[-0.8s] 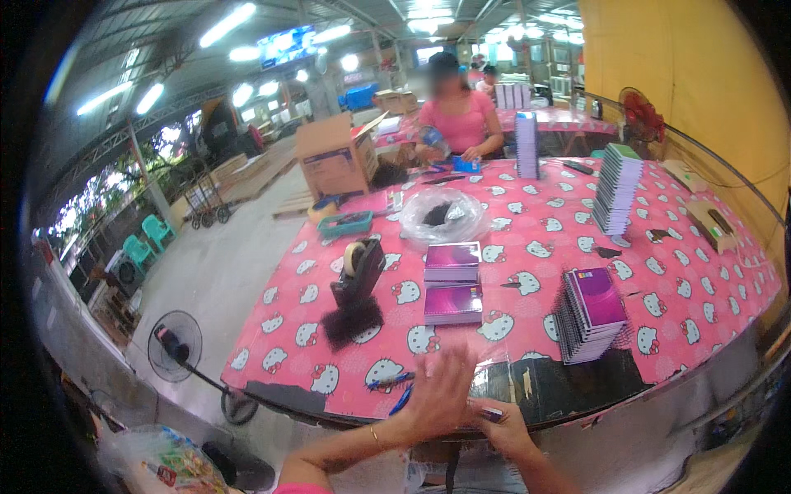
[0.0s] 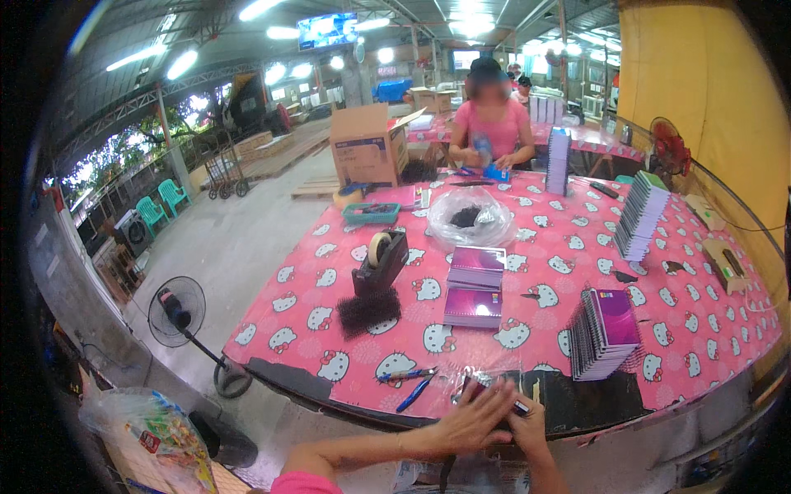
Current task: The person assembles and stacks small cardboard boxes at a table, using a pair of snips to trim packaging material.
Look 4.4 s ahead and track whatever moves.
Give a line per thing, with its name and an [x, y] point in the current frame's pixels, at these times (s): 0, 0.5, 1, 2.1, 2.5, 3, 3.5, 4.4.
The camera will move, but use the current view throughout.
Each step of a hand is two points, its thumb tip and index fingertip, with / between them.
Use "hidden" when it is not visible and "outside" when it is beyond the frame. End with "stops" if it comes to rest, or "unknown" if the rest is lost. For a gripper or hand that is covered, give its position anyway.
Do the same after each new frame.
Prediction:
purple spiral notebook: [494, 395] [509, 382] [489, 385] [485, 387] [484, 387] [515, 394] [611, 311] [617, 314]
blue-handled snips: [417, 389] [417, 389] [417, 389] [460, 402] [462, 394] [427, 385] stops
left hand: [510, 432]/[514, 387] [514, 436]/[518, 394] [489, 391]/[498, 378] [443, 392]/[460, 393] [462, 400]/[462, 387] [496, 385]/[505, 371] [609, 318]/[601, 298] [461, 324]/[472, 313]
right hand: [503, 404]/[504, 391] [506, 403]/[518, 381] [502, 392]/[504, 381] [493, 385]/[496, 376] [492, 384]/[496, 375] [574, 363]/[580, 346] [637, 331]/[633, 323] [562, 393]/[565, 378]

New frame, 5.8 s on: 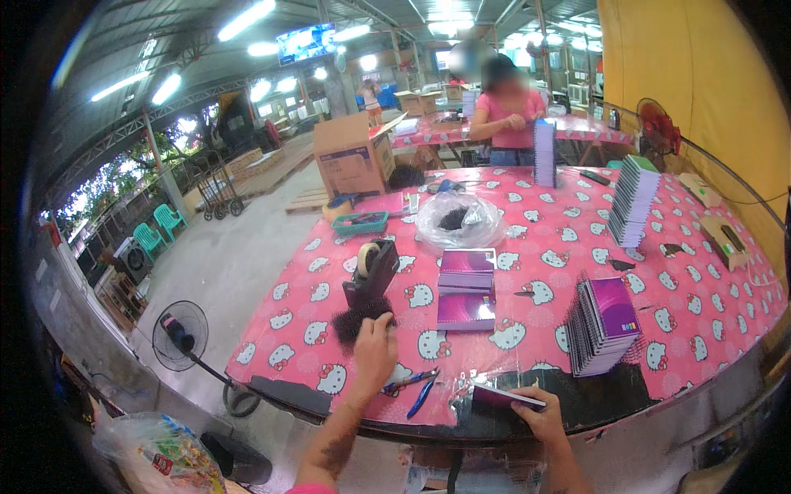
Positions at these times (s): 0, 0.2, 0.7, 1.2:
left hand: [395, 337]/[395, 321] [473, 395]/[472, 372] [472, 391]/[471, 371] [450, 388]/[452, 372]

